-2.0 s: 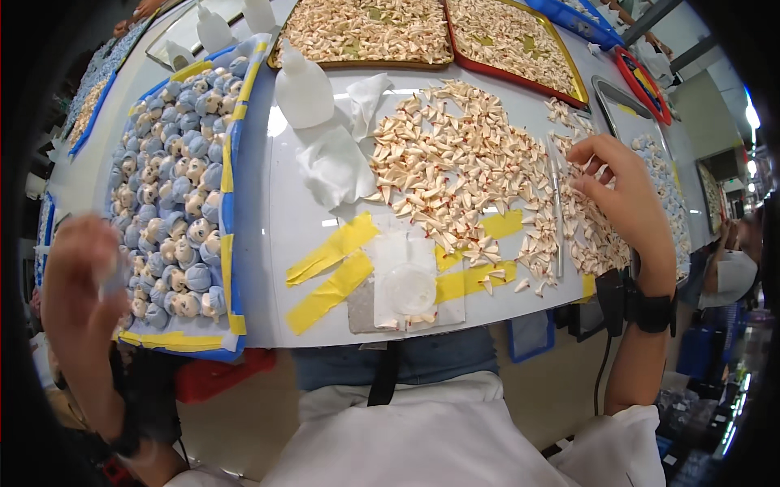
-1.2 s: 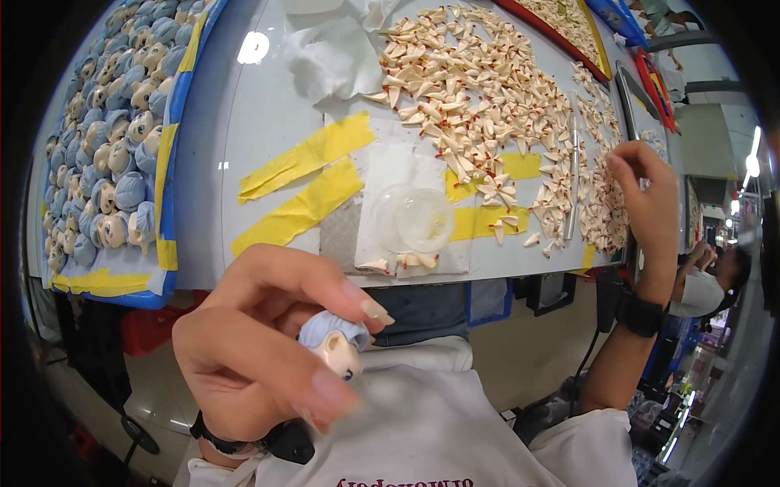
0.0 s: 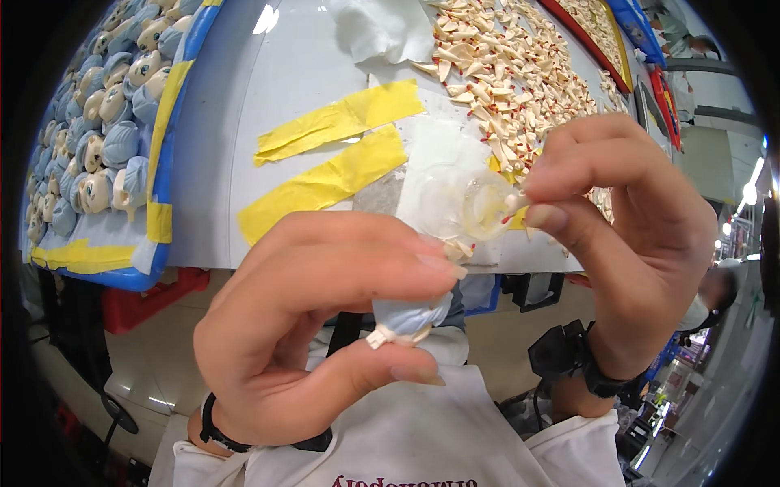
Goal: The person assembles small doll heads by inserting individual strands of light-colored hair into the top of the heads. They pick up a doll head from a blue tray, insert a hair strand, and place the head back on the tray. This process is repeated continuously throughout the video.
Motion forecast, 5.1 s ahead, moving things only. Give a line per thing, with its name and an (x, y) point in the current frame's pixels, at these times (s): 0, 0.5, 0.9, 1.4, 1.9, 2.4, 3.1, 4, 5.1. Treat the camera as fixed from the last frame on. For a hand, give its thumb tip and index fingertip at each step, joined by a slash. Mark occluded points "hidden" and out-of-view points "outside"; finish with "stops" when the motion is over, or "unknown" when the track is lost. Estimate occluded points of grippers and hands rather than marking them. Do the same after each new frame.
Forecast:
doll head with light blue hair: (409, 317) (437, 339) (457, 366) (390, 351) (394, 340) (431, 377) (410, 348) (503, 330) (652, 228)
small cream pointed piece with red tip: (514, 205) (514, 384) (482, 383) (414, 357) (414, 349) hidden hidden hidden hidden
small cream pointed piece with red tip: hidden hidden hidden hidden hidden (550, 217) (520, 332) hidden hidden
left hand: (431, 393)/(409, 281) (450, 414)/(434, 297) (427, 379)/(440, 332) (424, 367)/(398, 309) (428, 395)/(403, 292) (428, 400)/(451, 372) (456, 450)/(400, 286) (488, 384)/(479, 325) unknown
right hand: (538, 212)/(552, 182) (502, 362)/(555, 355) (484, 343)/(514, 363) (584, 166)/(590, 137) (587, 148)/(587, 136) (566, 227)/(591, 211) (507, 338)/(550, 313) (490, 375)/(538, 256) (657, 246)/(662, 220)

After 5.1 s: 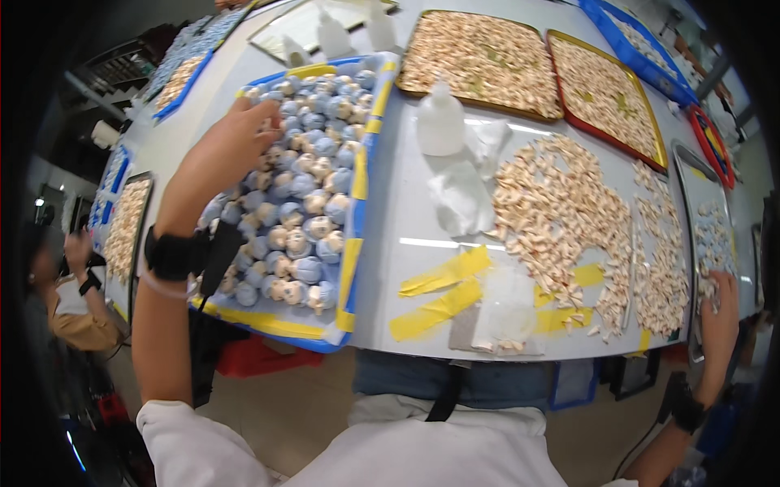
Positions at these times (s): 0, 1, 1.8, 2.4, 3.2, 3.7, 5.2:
doll head with light blue hair: hidden hidden (487, 415) (485, 410) (457, 392) (460, 388) (464, 392)
small cream pointed piece with red tip: hidden hidden hidden (627, 325) (544, 299) (561, 299) (494, 410)
left hand: (268, 139)/(271, 126) (472, 422)/(477, 400) (498, 434)/(504, 409) (487, 440)/(490, 398) (472, 435)/(464, 379) (470, 424)/(468, 374) (475, 438)/(467, 368)
right hand: (715, 305)/(717, 276) (651, 266)/(656, 259) (661, 265)/(665, 258) (622, 328)/(639, 310) (548, 304)/(555, 287) (570, 302)/(574, 286) (496, 414)/(507, 401)

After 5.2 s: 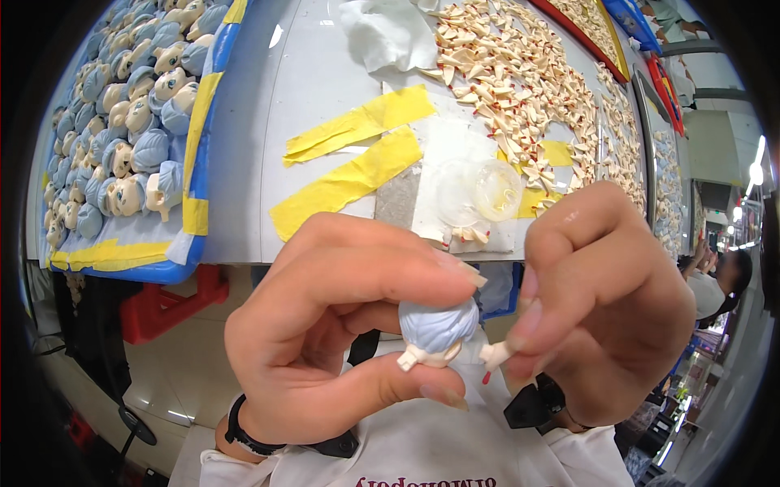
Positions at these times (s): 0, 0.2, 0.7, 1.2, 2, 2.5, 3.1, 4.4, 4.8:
doll head with light blue hair: (438, 330) (447, 333) (444, 326) (436, 317) (401, 297) (404, 320) (417, 293) (673, 231) (664, 218)
small cream pointed piece with red tip: (495, 356) (476, 348) (476, 335) (448, 329) (422, 305) hidden hidden hidden hidden
small cream pointed piece with red tip: hidden hidden hidden hidden hidden (583, 175) (538, 191) hidden hidden
left hand: (477, 414)/(434, 280) (461, 389)/(442, 297) (457, 356)/(438, 284) (461, 361)/(444, 276) (447, 359)/(394, 247) (437, 374)/(404, 303) (463, 361)/(406, 237) (461, 325)/(455, 263) (138, 211)/(118, 131)
right hand: (493, 360)/(521, 337) (480, 324)/(509, 328) (599, 235)/(628, 221) (590, 189)/(591, 175) (654, 158)/(653, 146) (586, 192)/(608, 173) (552, 201)/(575, 186) (660, 247)/(670, 220) (658, 228)/(664, 204)

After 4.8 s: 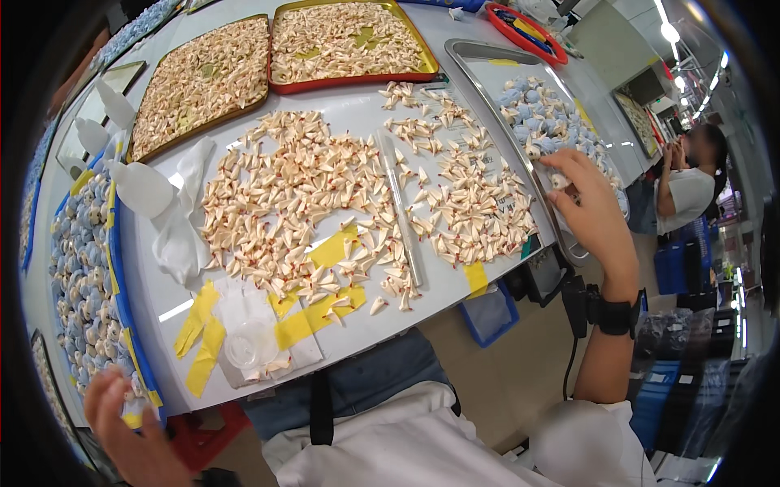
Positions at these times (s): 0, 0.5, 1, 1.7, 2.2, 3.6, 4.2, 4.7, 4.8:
doll head with light blue hair: hidden hidden hidden hidden hidden (211, 428) (261, 429) (270, 430) (275, 428)
small cream pointed piece with red tip: hidden hidden hidden hidden hidden (270, 351) (319, 400) (306, 454) (302, 447)
left hand: (133, 403)/(108, 375) (113, 341)/(100, 302) (102, 359)/(90, 330) (104, 362)/(99, 348) (112, 371)/(100, 347) (230, 464)/(206, 401) (284, 464)/(252, 430) (299, 457)/(249, 415) (304, 450)/(256, 414)
right hand: (560, 194)/(552, 166) (564, 185)/(556, 155) (486, 195)/(478, 178) (494, 170)/(492, 168) (518, 153)/(511, 147) (279, 355)/(266, 339) (296, 413)/(351, 374) (303, 461)/(318, 435) (304, 445)/(307, 427)

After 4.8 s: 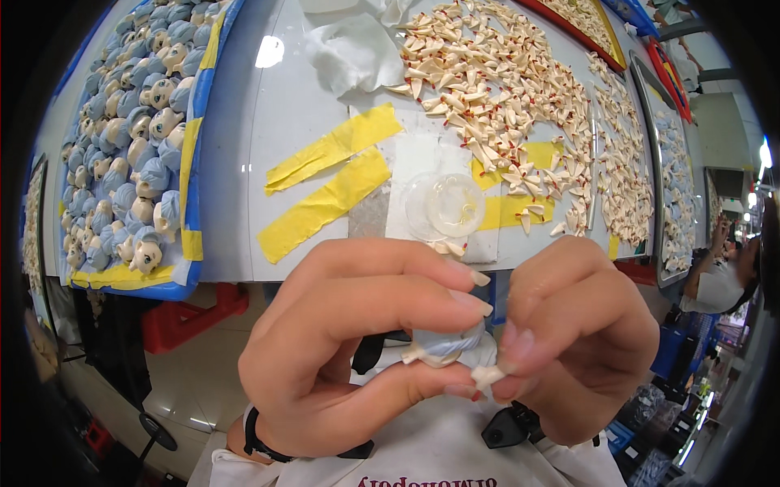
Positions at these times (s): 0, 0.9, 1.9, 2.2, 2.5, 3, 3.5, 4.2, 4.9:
doll head with light blue hair: (445, 342) (328, 285) (356, 309) (348, 311) (349, 313) (356, 312) (363, 311) (362, 326) (342, 323)
small cream pointed piece with red tip: (487, 376) (338, 317) (366, 338) (356, 340) (358, 342) (365, 339) (371, 337) (371, 339) hidden
left hand: (460, 382)/(441, 314) (400, 348)/(301, 255) (405, 354)/(335, 290) (395, 352)/(324, 295) (390, 354)/(327, 298) unknown
right hand: (478, 373)/(525, 345) (588, 180)/(589, 164) (615, 175)/(610, 159) (610, 175)/(607, 146) (609, 176)/(603, 149) (580, 166)/(578, 154) (610, 165)/(610, 158) (720, 202)/(725, 181) (648, 181)/(655, 157)

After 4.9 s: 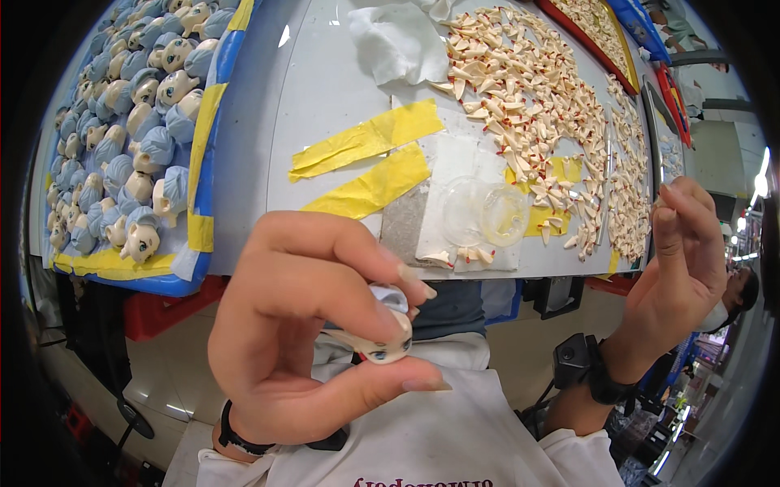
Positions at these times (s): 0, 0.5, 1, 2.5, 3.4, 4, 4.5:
doll head with light blue hair: (383, 326) (405, 332) (440, 326) (662, 241) hidden hidden hidden
doll head with light blue hair: hidden hidden hidden hidden hidden (121, 136) (196, 338)
small cream pointed piece with red tip: hidden (522, 216) (540, 310) hidden hidden hidden hidden
left hand: (438, 403)/(373, 325) (442, 392)/(393, 300) (471, 401)/(423, 271) (62, 181)/(59, 136) (134, 126)/(126, 92) (114, 150)/(116, 102) (231, 442)/(161, 280)
right hand: (661, 209)/(669, 189) (542, 218)/(559, 206) (530, 290)/(563, 287) (664, 258)/(668, 232) (663, 204)/(664, 195) (666, 218)/(670, 212) (639, 181)/(652, 164)

